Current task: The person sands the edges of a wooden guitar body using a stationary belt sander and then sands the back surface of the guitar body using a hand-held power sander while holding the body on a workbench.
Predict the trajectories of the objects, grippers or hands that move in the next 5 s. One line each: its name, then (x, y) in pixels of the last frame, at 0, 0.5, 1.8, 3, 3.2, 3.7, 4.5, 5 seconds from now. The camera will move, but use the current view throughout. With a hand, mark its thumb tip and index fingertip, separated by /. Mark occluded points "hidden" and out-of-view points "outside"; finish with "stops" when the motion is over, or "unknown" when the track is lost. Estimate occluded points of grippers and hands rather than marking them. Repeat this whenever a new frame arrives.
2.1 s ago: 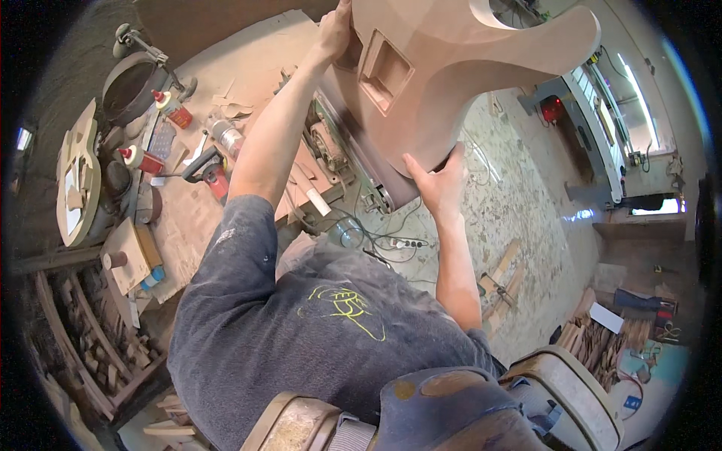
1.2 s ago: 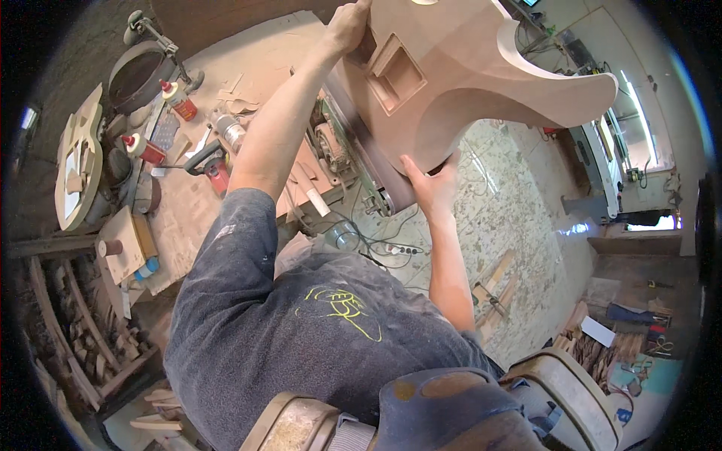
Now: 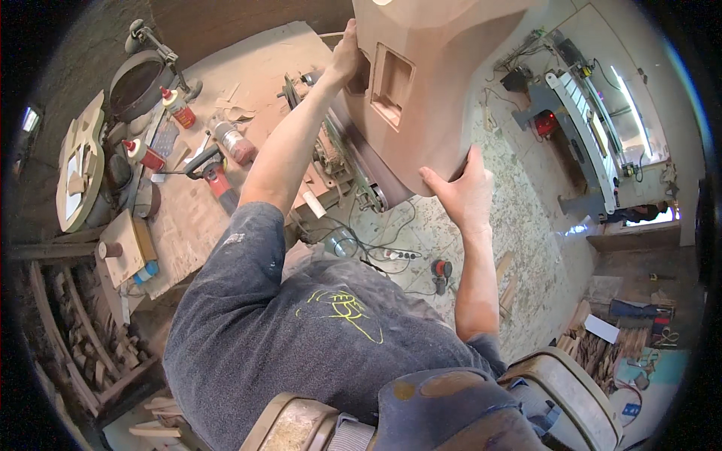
wooden guitar body: (420, 73) (400, 71) (502, 158) (437, 304) (459, 295) (481, 280) (456, 268) (369, 300)
left hand: (346, 22)/(369, 25) (337, 32)/(367, 37) (482, 184)/(481, 192) (412, 330)/(415, 350) (440, 327)/(450, 336) (480, 307)/(489, 293) (438, 314)/(450, 291) (305, 243)/(318, 236)
right hand: (427, 169)/(459, 154) (441, 137)/(469, 107) (609, 189)/(615, 166) (450, 330)/(444, 315) (471, 371)/(494, 340) (528, 363)/(566, 341) (472, 304)/(476, 305) (400, 333)/(423, 336)

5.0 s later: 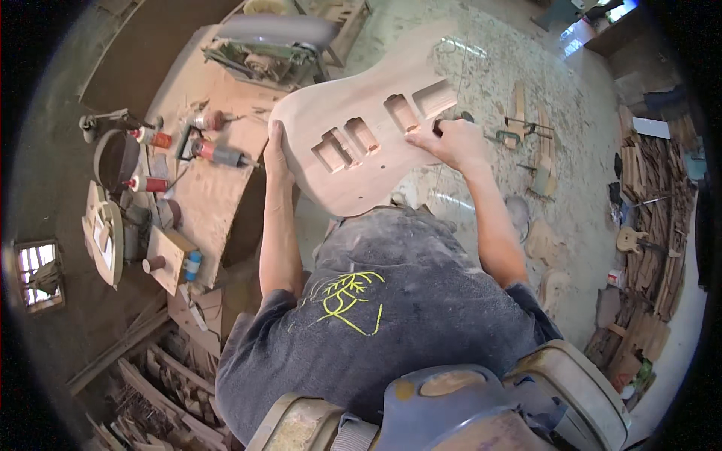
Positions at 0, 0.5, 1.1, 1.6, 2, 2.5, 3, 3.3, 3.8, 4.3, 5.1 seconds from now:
wooden guitar body: (363, 133) (359, 174) (382, 158) (405, 154) (392, 175) (382, 177) (363, 185) (359, 186) (394, 180) (419, 135) (384, 76)
left hand: (277, 122)/(294, 119) (281, 157)/(301, 161) (293, 136)/(316, 129) (319, 145)/(337, 144) (339, 121)/(355, 125) (303, 90)/(329, 103) (270, 117)/(293, 128) (270, 131)/(290, 131) (319, 148)/(336, 140) (356, 127)/(363, 121) (339, 87)/(336, 80)
right hand: (410, 140)/(445, 142) (433, 166)/(431, 185) (450, 167)/(434, 154) (466, 156)/(459, 143) (440, 151)/(441, 139) (423, 142)/(418, 144) (423, 182)/(415, 184) (418, 198)/(422, 192) (437, 222)/(457, 192) (454, 152)/(466, 126) (395, 74)/(405, 49)

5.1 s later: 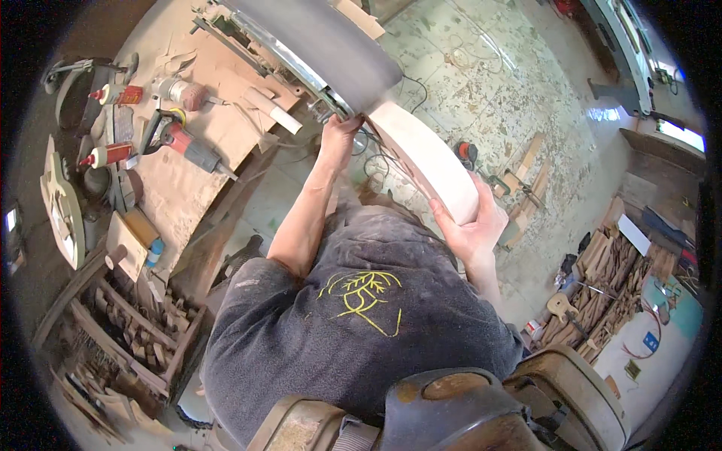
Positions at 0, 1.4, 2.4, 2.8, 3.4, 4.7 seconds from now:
wooden guitar body: (420, 158) (395, 128) (426, 151) (426, 144) (415, 135) (457, 167)
left hand: (359, 116)/(361, 101) (356, 102)/(357, 94) (361, 116)/(362, 100) (366, 118)/(366, 107) (348, 110)/(361, 112) (384, 123)/(392, 111)
right hand: (433, 202)/(465, 170) (383, 134)/(405, 113) (441, 186)/(465, 147) (431, 168)/(455, 134) (400, 140)/(423, 113) (480, 201)/(512, 157)

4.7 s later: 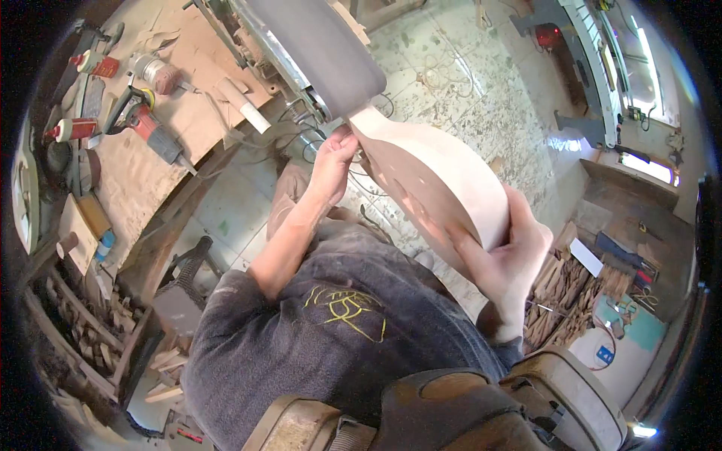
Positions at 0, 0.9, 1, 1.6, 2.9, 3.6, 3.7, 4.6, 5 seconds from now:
wooden guitar body: (429, 186) (387, 150) (388, 150) (387, 170) (504, 93) (434, 84) (420, 74) (424, 81) (432, 94)
left hand: (358, 135)/(366, 124) (331, 122)/(338, 123) (331, 122)/(338, 123) (335, 149)/(321, 138) (400, 50)/(413, 45) outside outside outside outside
right hand: (455, 222)/(489, 182) (391, 161)/(417, 135) (387, 161)/(414, 134) (415, 180)/(431, 158) (440, 175)/(441, 158) (373, 141)/(385, 115) (364, 128)/(377, 104) (367, 150)/(380, 121) (384, 161)/(395, 135)

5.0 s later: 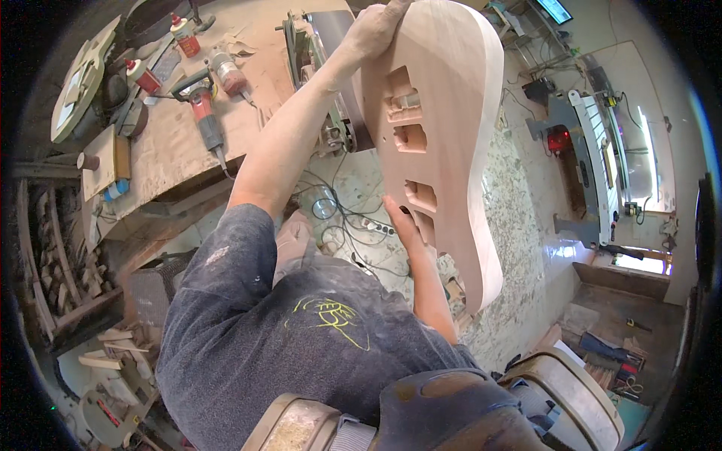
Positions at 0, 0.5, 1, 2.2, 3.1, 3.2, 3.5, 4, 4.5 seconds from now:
wooden guitar body: (434, 144) (450, 149) (463, 125) (421, 47) (438, 137) (436, 147) (431, 130) (433, 143) (437, 159)
left hand: outside/(418, 13) outside/(423, 4) (365, 10)/(393, 20) outside/(392, 2) outside (493, 22)/(479, 16) (519, 46)/(499, 21) (514, 62)/(495, 40) (506, 39)/(492, 34)
right hand: (387, 199)/(400, 181) (409, 222)/(416, 212) (442, 231)/(461, 213) (526, 78)/(540, 78) (417, 219)/(424, 204) (397, 201)/(402, 187) (373, 167)/(381, 151) (378, 187)/(386, 170) (391, 210)/(399, 199)

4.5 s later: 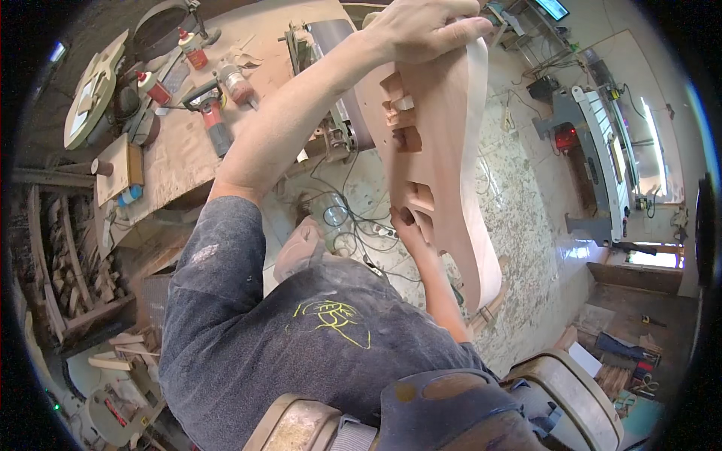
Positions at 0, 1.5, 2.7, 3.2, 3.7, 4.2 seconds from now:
wooden guitar body: (434, 152) (421, 61) (466, 140) (486, 181) (444, 176) (422, 156)
left hand: (484, 26)/(473, 25) outside/(369, 5) (471, 108)/(491, 133) (482, 36)/(460, 51) (405, 48)/(418, 67) (406, 59)/(414, 66)
right hand: (396, 208)/(404, 198) (507, 144)/(510, 114) (474, 245)/(464, 219) (491, 278)/(516, 255) (436, 266)/(460, 252) (402, 245)/(423, 233)

